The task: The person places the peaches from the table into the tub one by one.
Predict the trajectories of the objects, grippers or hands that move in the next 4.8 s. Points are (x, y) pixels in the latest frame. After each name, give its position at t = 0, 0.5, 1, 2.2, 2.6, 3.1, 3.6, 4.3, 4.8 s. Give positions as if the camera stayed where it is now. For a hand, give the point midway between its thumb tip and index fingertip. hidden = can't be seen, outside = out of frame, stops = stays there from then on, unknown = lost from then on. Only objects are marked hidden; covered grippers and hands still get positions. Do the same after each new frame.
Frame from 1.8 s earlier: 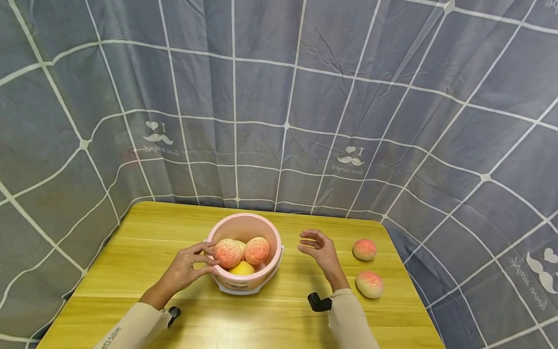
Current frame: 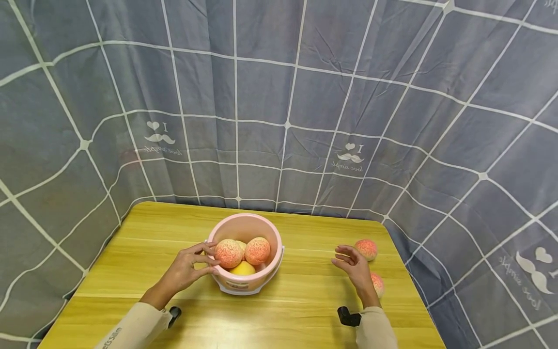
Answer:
pink and yellow peach: (376, 284) (376, 284) (376, 284) (376, 284) (376, 284) (371, 283) (371, 283) (369, 284) (362, 283)
right hand: (333, 255) (344, 259) (356, 262) (371, 271) (371, 276) (371, 279) (370, 280) (367, 280) (360, 279)

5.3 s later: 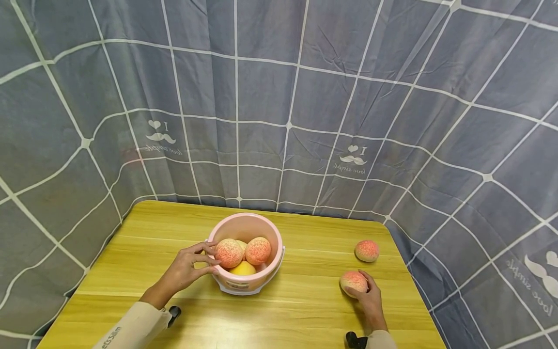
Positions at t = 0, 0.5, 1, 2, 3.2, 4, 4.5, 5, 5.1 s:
pink and yellow peach: (353, 284) (341, 281) (329, 278) (310, 260) (295, 240) (269, 242) (257, 248) (253, 253) (248, 259)
right hand: (350, 279) (338, 277) (324, 274) (306, 257) (290, 237) (265, 238) (251, 245) (247, 249) (248, 248)

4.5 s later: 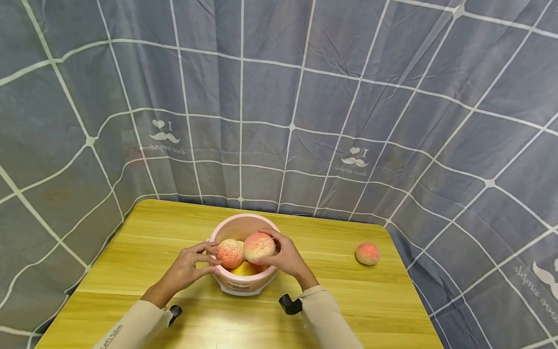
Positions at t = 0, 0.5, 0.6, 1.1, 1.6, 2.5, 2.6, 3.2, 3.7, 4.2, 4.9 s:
pink and yellow peach: (259, 248) (254, 253) (250, 259) stops
right hand: (253, 245) (249, 249) (249, 248) (251, 248) (252, 249) (276, 243) (281, 241) (315, 236) (333, 238) (344, 246) (366, 250)

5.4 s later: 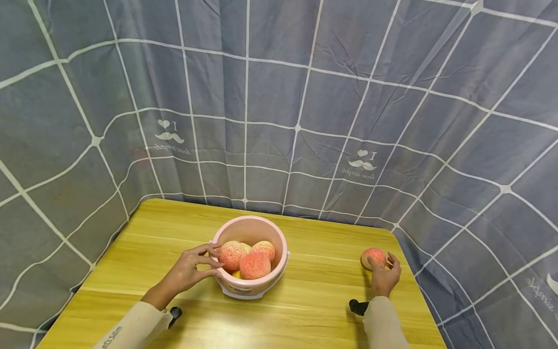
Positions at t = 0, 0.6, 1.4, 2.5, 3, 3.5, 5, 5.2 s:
pink and yellow peach: (373, 259) (374, 259) (374, 258) (371, 259) (367, 258) (365, 257) (347, 254) (343, 253)
right hand: (376, 255) (376, 257) (375, 257) (372, 258) (368, 257) (365, 255) (346, 253) (343, 251)

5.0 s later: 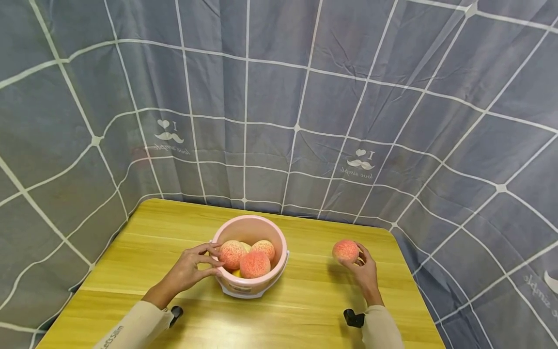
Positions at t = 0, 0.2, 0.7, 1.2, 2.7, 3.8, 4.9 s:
pink and yellow peach: (346, 252) (342, 251) (337, 248) (329, 243) (302, 234) (281, 228) (259, 227)
right hand: (345, 252) (342, 250) (336, 248) (329, 243) (302, 234) (280, 226) (257, 224)

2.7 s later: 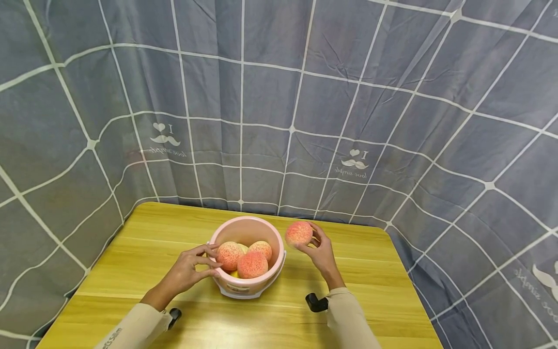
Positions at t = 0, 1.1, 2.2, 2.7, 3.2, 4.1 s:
pink and yellow peach: (299, 234) (278, 228) (256, 227) (245, 232) stops
right hand: (298, 234) (277, 227) (254, 225) (253, 223) (253, 223) (260, 227)

